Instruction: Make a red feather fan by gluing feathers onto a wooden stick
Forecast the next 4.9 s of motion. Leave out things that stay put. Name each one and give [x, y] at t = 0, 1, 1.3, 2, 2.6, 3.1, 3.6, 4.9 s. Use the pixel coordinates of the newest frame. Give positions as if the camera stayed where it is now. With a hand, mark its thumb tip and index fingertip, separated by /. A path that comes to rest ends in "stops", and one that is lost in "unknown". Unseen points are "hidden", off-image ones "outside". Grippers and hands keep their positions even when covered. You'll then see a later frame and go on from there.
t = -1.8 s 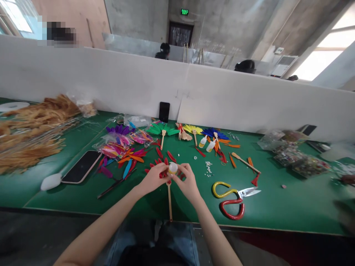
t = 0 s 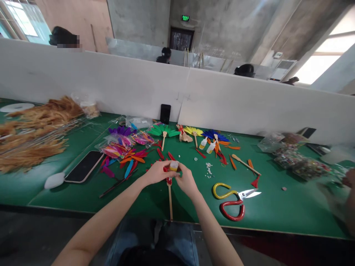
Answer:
left hand: [178, 175]/[179, 167] [178, 174]/[178, 168] [178, 173]/[178, 167] [182, 170]/[182, 164] [178, 170]/[179, 160] [176, 175]/[177, 164] [179, 173]/[180, 161] [179, 175]/[181, 165]

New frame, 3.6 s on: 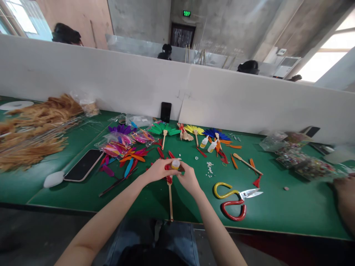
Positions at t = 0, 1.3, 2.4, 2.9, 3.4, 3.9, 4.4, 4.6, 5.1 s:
small glue bottle: [175, 165] [175, 168] [177, 166] [173, 167] [183, 168] [189, 170] [179, 174] stops
left hand: [179, 173]/[180, 160] [179, 175]/[181, 164] [182, 173]/[184, 162] [178, 174]/[179, 161] [151, 172]/[156, 171] [166, 206]/[172, 201] [175, 221]/[180, 200] stops
right hand: [178, 173]/[173, 163] [179, 175]/[174, 166] [181, 174]/[176, 164] [177, 174]/[172, 165] [180, 171]/[181, 165] [186, 172]/[187, 166] [176, 178]/[177, 170] stops

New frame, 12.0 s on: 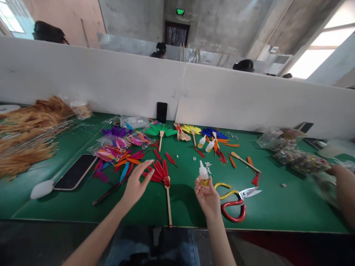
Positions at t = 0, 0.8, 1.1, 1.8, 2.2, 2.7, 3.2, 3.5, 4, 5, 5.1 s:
small glue bottle: [204, 175] [196, 171] [193, 171] stops
single red feather: [170, 159] [170, 159] [170, 159] [173, 161] [173, 162] [174, 158] [164, 164] [172, 167] [171, 164] [169, 167] [169, 167]
left hand: [152, 173]/[153, 163] [175, 154]/[172, 146] [175, 157]/[175, 149] [174, 159]/[171, 156] [171, 164]/[172, 162] [170, 158]/[173, 159] [168, 170]/[168, 170] [178, 166]/[170, 170] [176, 160]/[166, 164] [175, 165]/[165, 168] [175, 165]/[166, 168]
right hand: [209, 178]/[204, 177] [190, 175]/[191, 167] [188, 173]/[190, 167] [191, 188]/[192, 184] [181, 191]/[181, 185] [186, 185]/[186, 180] [172, 177]/[168, 179] [173, 177]/[170, 181] [178, 182]/[174, 186] [166, 196]/[168, 177] [166, 196]/[168, 177]

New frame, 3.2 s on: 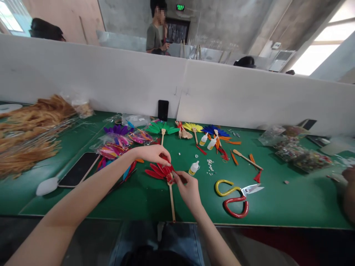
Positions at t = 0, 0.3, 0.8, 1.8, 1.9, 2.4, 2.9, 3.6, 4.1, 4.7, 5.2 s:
single red feather: [167, 161] [175, 164] [174, 161] [172, 164] stops
left hand: [171, 167]/[171, 167] [181, 163]/[173, 166] [179, 157]/[169, 161] [177, 162]/[168, 165] [177, 162]/[168, 165] [177, 163]/[170, 165] [168, 149]/[169, 149] [136, 160]/[137, 159] [123, 169]/[119, 167] [129, 171]/[127, 170] [126, 172]/[125, 173]
right hand: [175, 174]/[171, 176] [176, 174]/[173, 178] [181, 179]/[177, 183] [169, 192]/[170, 174] [169, 192]/[170, 174] [168, 190]/[170, 173] [169, 189]/[170, 173] [168, 190]/[170, 174] [169, 191]/[172, 173] [168, 192]/[173, 172] [172, 191]/[176, 175]

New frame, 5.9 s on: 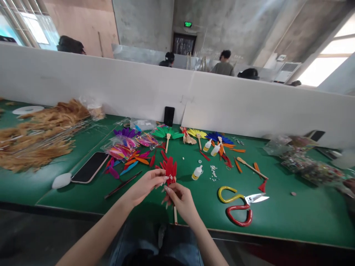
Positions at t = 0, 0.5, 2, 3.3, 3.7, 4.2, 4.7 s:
single red feather: [169, 170] [173, 173] [174, 176] [176, 175] [173, 181] [165, 164] [175, 162]
left hand: [168, 178]/[170, 178] [167, 170]/[170, 169] [174, 181]/[170, 188] [183, 175]/[179, 183] [179, 172]/[176, 180] [172, 163]/[166, 175] [181, 165]/[171, 171]
right hand: [165, 187]/[165, 192] [171, 192]/[169, 199] [170, 195]/[172, 203] [177, 198]/[171, 202] [172, 195]/[167, 199] [178, 206]/[172, 208] [217, 229]/[224, 246]

